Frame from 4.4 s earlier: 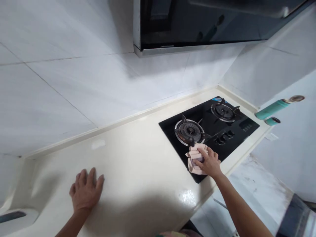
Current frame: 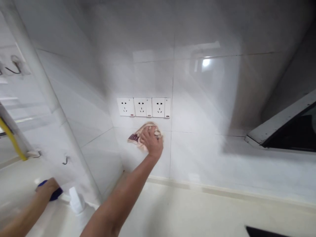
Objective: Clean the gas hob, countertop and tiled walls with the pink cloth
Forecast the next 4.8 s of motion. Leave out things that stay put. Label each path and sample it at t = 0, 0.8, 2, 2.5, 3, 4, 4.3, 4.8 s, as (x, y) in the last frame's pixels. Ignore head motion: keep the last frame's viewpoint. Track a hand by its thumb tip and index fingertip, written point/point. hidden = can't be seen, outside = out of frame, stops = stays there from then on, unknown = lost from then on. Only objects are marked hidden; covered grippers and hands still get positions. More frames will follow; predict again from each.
pink cloth with purple trim: (145, 136) (159, 136) (207, 94) (202, 142) (248, 64) (231, 151) (253, 152) (202, 163)
left hand: (159, 134)/(154, 128) (168, 143)/(174, 136) (202, 118)/(209, 100) (190, 162)/(199, 149) (212, 111)/(216, 91) (195, 124)/(203, 110) (195, 124)/(205, 111) (197, 125)/(202, 111)

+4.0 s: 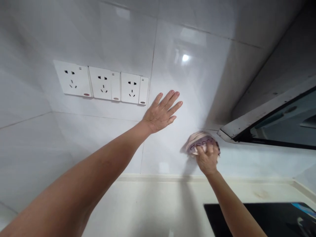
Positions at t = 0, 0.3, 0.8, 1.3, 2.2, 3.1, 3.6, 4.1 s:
pink cloth with purple trim: (201, 144) (218, 145) (174, 157) (211, 149) (162, 123) (145, 127) (86, 122) (93, 136)
left hand: (173, 116)/(184, 101) (173, 116)/(185, 102) (174, 117)/(182, 102) (173, 116)/(184, 102) (101, 124)/(84, 110) (89, 132)/(79, 121) (71, 147)/(57, 143) (93, 144)/(79, 135)
right hand: (197, 150)/(197, 146) (214, 133)/(225, 125) (172, 162)/(165, 162) (205, 148)/(221, 146) (149, 130)/(153, 119) (134, 132)/(135, 122) (73, 134)/(62, 124) (90, 145)/(70, 139)

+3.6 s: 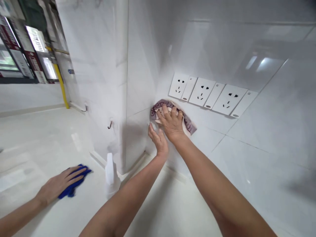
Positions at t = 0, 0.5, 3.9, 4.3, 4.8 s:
pink cloth with purple trim: (170, 115) (173, 127) (156, 155) (167, 167) (224, 204)
left hand: (158, 130)/(150, 124) (174, 134)/(166, 124) (162, 149)/(156, 146) (172, 166)/(165, 159) (238, 219)/(237, 205)
right hand: (161, 121)/(157, 112) (168, 133)/(159, 124) outside outside outside

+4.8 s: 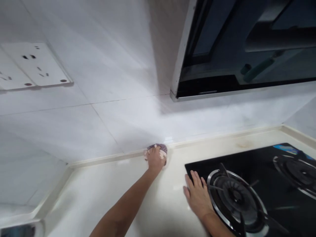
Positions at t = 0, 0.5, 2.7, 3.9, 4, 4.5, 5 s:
pink cloth with purple trim: (157, 153) (200, 147) (103, 170) (143, 175) (143, 175) (132, 176) (79, 181)
left hand: (163, 156)/(161, 148) (205, 151)/(209, 146) (104, 164)/(97, 164) (115, 183)/(114, 176) (121, 180)/(121, 173) (137, 174)/(137, 165) (88, 174)/(77, 174)

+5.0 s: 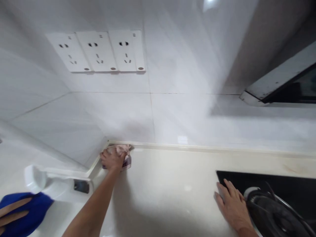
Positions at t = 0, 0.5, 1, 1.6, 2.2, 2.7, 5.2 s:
pink cloth with purple trim: (118, 156) (135, 154) (200, 157) (216, 164) (217, 162) (249, 161) hidden
left hand: (124, 152)/(116, 150) (141, 147)/(134, 147) (211, 160)/(204, 153) (184, 194)/(179, 182) (188, 199)/(180, 185) (187, 200)/(177, 185) unknown
right hand: (218, 194)/(218, 185) (216, 191)/(215, 179) (216, 189)/(216, 177) (217, 192)/(216, 179) (204, 173)/(200, 159) (251, 161)/(245, 153) unknown

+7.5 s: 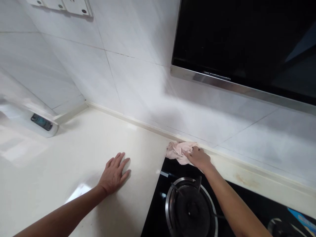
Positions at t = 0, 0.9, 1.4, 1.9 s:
pink cloth with purple trim: (184, 153) (148, 161) (218, 161) (249, 189)
right hand: (185, 151)/(194, 150) (143, 163)/(140, 151) (223, 160)/(224, 148) (237, 182)/(242, 175)

